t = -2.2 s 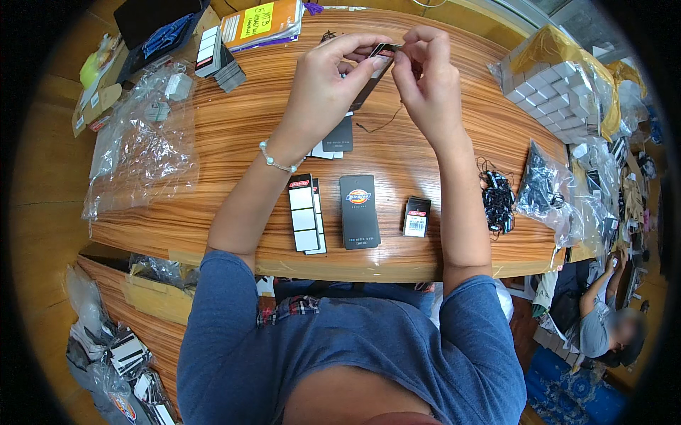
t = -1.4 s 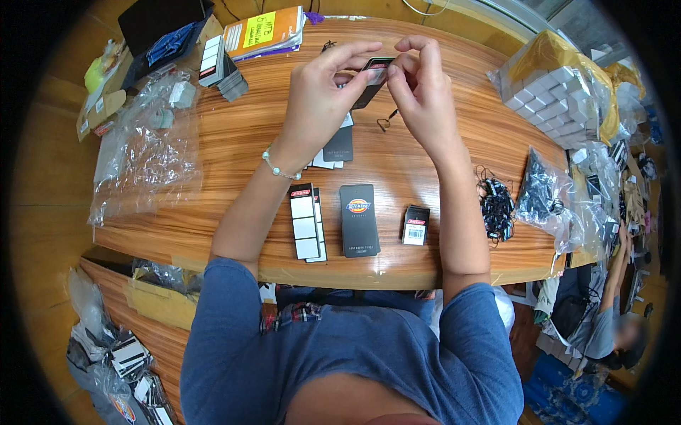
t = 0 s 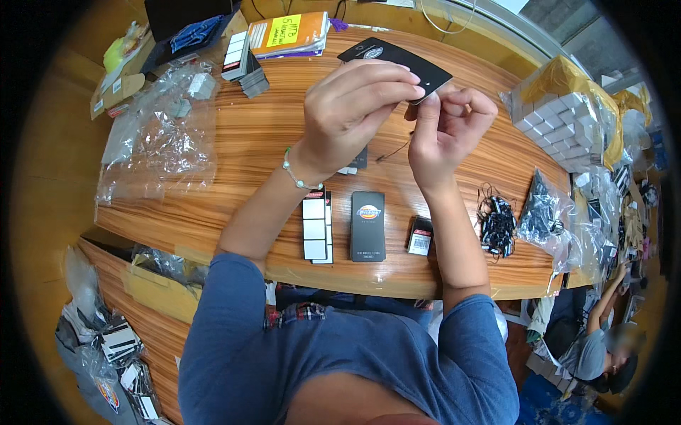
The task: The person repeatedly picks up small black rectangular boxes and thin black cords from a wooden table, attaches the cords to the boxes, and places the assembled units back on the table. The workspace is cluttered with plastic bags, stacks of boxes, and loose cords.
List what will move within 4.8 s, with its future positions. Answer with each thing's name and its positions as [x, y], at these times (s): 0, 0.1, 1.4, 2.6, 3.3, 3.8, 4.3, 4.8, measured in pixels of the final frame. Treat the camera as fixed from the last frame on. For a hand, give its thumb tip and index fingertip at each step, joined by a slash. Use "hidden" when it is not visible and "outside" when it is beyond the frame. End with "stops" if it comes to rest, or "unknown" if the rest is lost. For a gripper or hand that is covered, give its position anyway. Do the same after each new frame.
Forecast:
black hang tag with small barcode tag: [396, 66] [397, 68] [390, 64] [411, 134] [426, 150] [431, 153] [425, 146] [429, 124]
thin black cord with plastic seal: [404, 143] [404, 143] [399, 129] [445, 99] [427, 124] [438, 120] [443, 106] [461, 74]
long tag with white squares: [314, 224] [314, 224] [314, 224] [314, 224] [390, 125] [442, 128] [480, 95] [471, 103]
left hand: [394, 92]/[408, 85] [395, 94]/[412, 86] [393, 92]/[412, 83] [318, 210]/[309, 181] [378, 87]/[369, 68] [428, 85]/[426, 70] [439, 83]/[446, 68] [418, 92]/[435, 88]
right hand: [416, 93]/[445, 90] [419, 95]/[450, 96] [425, 84]/[418, 59] [466, 68]/[462, 59] [431, 80]/[437, 62] [442, 79]/[457, 65] [455, 73]/[464, 54] [522, 68]/[517, 67]

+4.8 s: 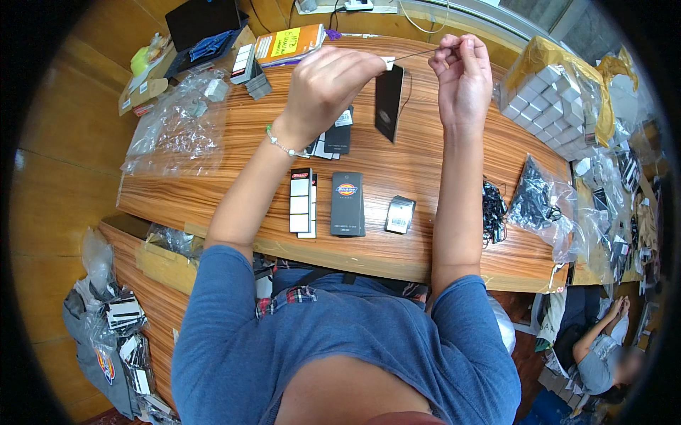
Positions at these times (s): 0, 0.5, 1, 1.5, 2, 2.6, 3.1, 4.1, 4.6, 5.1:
black hang tag with small barcode tag: [388, 103] [376, 96] [373, 98] [375, 122] [381, 120] [386, 128] [379, 124] [305, 112] [340, 125] [339, 130]
thin black cord with plastic seal: [412, 56] [404, 62] [397, 67] [369, 60] [377, 63] [372, 53] [376, 59] [321, 55] [346, 70] [348, 88]
long tag with white squares: [385, 64] [396, 106] [380, 76] hidden hidden hidden hidden hidden hidden hidden
left hand: [368, 74]/[380, 67] [384, 81]/[386, 71] [389, 79]/[381, 69] [377, 66]/[377, 55] [384, 70]/[387, 62] [382, 60]/[385, 52] [387, 68]/[389, 61] [310, 90]/[315, 74] [339, 107]/[344, 97] [330, 111]/[326, 94]
right hand: [468, 40]/[462, 39] [457, 38]/[449, 35] [461, 40]/[451, 33] [395, 68]/[403, 51] [399, 68]/[409, 54] [396, 62]/[387, 65] [398, 70]/[384, 73] [350, 18]/[340, 18] [367, 19]/[356, 23] [347, 48]/[342, 53]

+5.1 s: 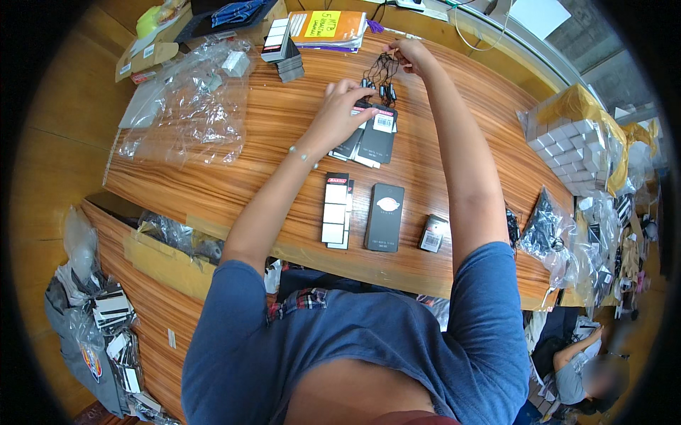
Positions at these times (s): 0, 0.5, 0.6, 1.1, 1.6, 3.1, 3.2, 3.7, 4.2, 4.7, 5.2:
black hang tag with logo: [385, 218] [385, 218] [385, 218] [385, 218] [391, 231] [480, 269] [480, 279] [446, 276] [435, 113] [397, 59] [431, 97]
small barcode tag: [433, 234] [433, 234] [433, 234] [433, 233] [437, 243] [490, 273] [489, 283] [457, 283] [445, 108] [399, 48] [438, 86]
thin black cord with plastic seal: hidden hidden hidden hidden hidden [558, 264] [525, 267] [512, 271] [514, 226] [508, 159] [535, 154]
left hand: [373, 113]/[371, 93] [318, 187]/[311, 161] [329, 199]/[325, 169] [383, 213]/[382, 180] [395, 216]/[399, 200] [481, 264]/[486, 261] [482, 270]/[487, 267] [453, 268]/[457, 266] [425, 88]/[432, 73] [380, 34]/[381, 16] [411, 77]/[419, 53]
right hand: [390, 45]/[384, 50] [406, 41]/[406, 45] [417, 45]/[417, 46] [434, 237]/[442, 216] [439, 237]/[443, 221] [556, 258]/[562, 254] [527, 262]/[533, 256] [562, 233]/[565, 226] [629, 202]/[629, 183] [518, 121]/[515, 114] [553, 108]/[546, 98]

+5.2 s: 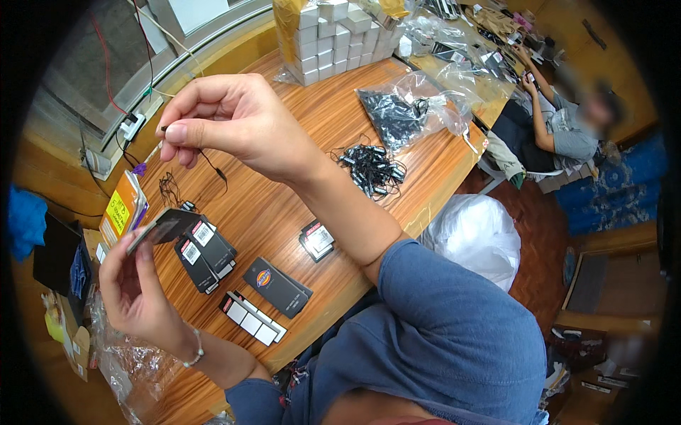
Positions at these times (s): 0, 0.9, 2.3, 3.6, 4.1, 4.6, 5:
black hang tag with logo: [165, 227] [160, 204] [155, 210] [183, 213] [227, 190] [213, 231] [224, 231]
small barcode tag: [149, 231] [156, 194] hidden [188, 210] [233, 185] [217, 222] hidden
thin black cord with plastic seal: [219, 172] [211, 213] hidden [185, 177] [216, 184] [207, 213] [199, 208]
long tag with white squares: [249, 320] [249, 320] [249, 320] [249, 320] [246, 321] [206, 296] [168, 243]
left hand: [137, 250]/[119, 237] [152, 195]/[138, 188] [145, 204]/[139, 196] [182, 215]/[176, 202] [242, 307]/[219, 288] [194, 282]/[177, 268] [160, 215]/[143, 208]
right hand: [167, 138]/[163, 135] [168, 181]/[172, 176] [155, 192]/[161, 188] [177, 114]/[170, 119] [161, 145]/[157, 133] [163, 185]/[151, 172] [162, 195]/[150, 173]

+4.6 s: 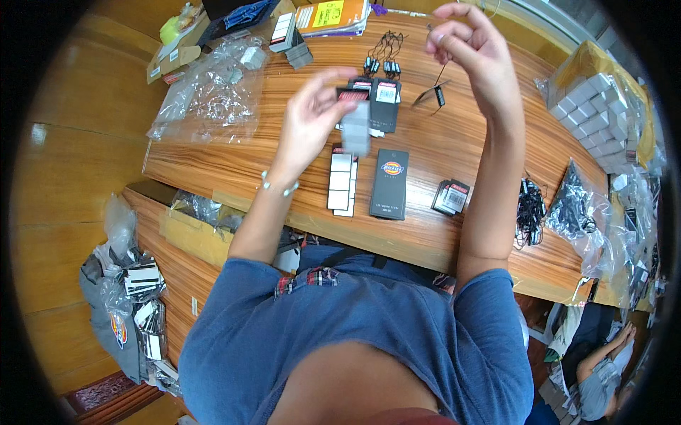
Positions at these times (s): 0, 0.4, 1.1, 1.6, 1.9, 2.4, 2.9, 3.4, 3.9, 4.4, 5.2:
black hang tag with logo: [428, 97] [437, 107] [444, 95] [415, 77] [419, 79] [416, 49] [406, 86] [404, 65] [397, 21] [403, 80] [414, 85]
small barcode tag: [438, 97] hidden hidden hidden hidden [425, 45] hidden hidden hidden [399, 70] [411, 77]
thin black cord with plastic seal: [439, 83] [439, 73] [439, 57] [449, 36] [447, 41] [429, 54] [447, 42] [404, 26] [379, 7] [406, 23] [402, 32]
long tag with white squares: [354, 122] [398, 58] [415, 37] [422, 49] [420, 95] [452, 99] [428, 66] [406, 70] [450, 59] [416, 84] hidden
left hand: [357, 105]/[357, 83] [407, 40]/[398, 22] [419, 47]/[422, 35] [407, 53]/[423, 46] [406, 59]/[409, 52] [426, 66]/[417, 47] [403, 57]/[406, 44] [397, 23]/[401, 17] [370, 9]/outside [393, 18]/[391, 5] [396, 19]/[394, 26]
right hand: [438, 31]/[436, 14] [428, 33]/[437, 14] [431, 33]/[436, 15] [479, 13]/[468, 13] [502, 16]/[493, 16] [486, 14]/[475, 11] [483, 13]/[471, 11] [432, 24]/[418, 15] [474, 14]/[471, 2] [424, 29]/[429, 12] [415, 38]/[423, 20]

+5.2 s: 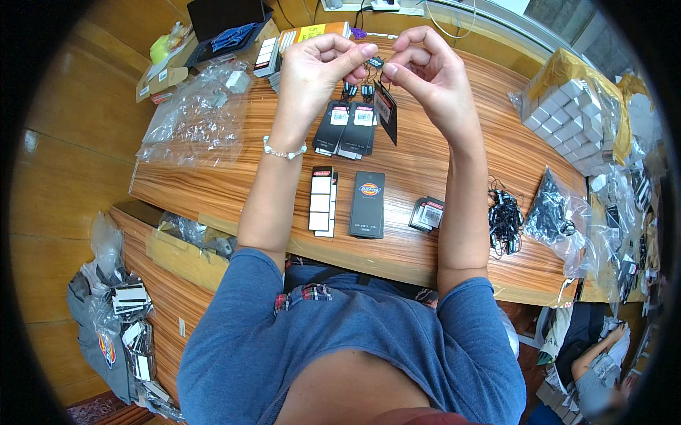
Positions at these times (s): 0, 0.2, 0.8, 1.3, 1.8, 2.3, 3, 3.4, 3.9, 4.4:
black hang tag with logo: [386, 112] [379, 116] [391, 124] [319, 95] [339, 126] [332, 124] stops
small barcode tag: [383, 104] [386, 105] [394, 107] [324, 79] [344, 110] [335, 110] stops
thin black cord with plastic seal: [375, 63] [373, 67] [391, 42] [351, 45] [354, 82] [347, 88] stops
left hand: [370, 50]/[368, 55] [372, 51]/[369, 59] [381, 53]/[364, 35] [324, 74]/[330, 62] [344, 106]/[340, 90] [328, 132]/[315, 108] [334, 72]/[335, 66] [343, 62]/[352, 52] [342, 63]/[352, 54] [239, 360]/[259, 349]
right hand: [387, 67]/[394, 49] [381, 72]/[390, 55] [394, 46]/[381, 61] [393, 21]/[384, 23] [374, 29]/[365, 38] [369, 40]/[366, 46] [489, 224]/[486, 219] [497, 242]/[493, 237] [466, 226]/[462, 222] [444, 374]/[441, 365]

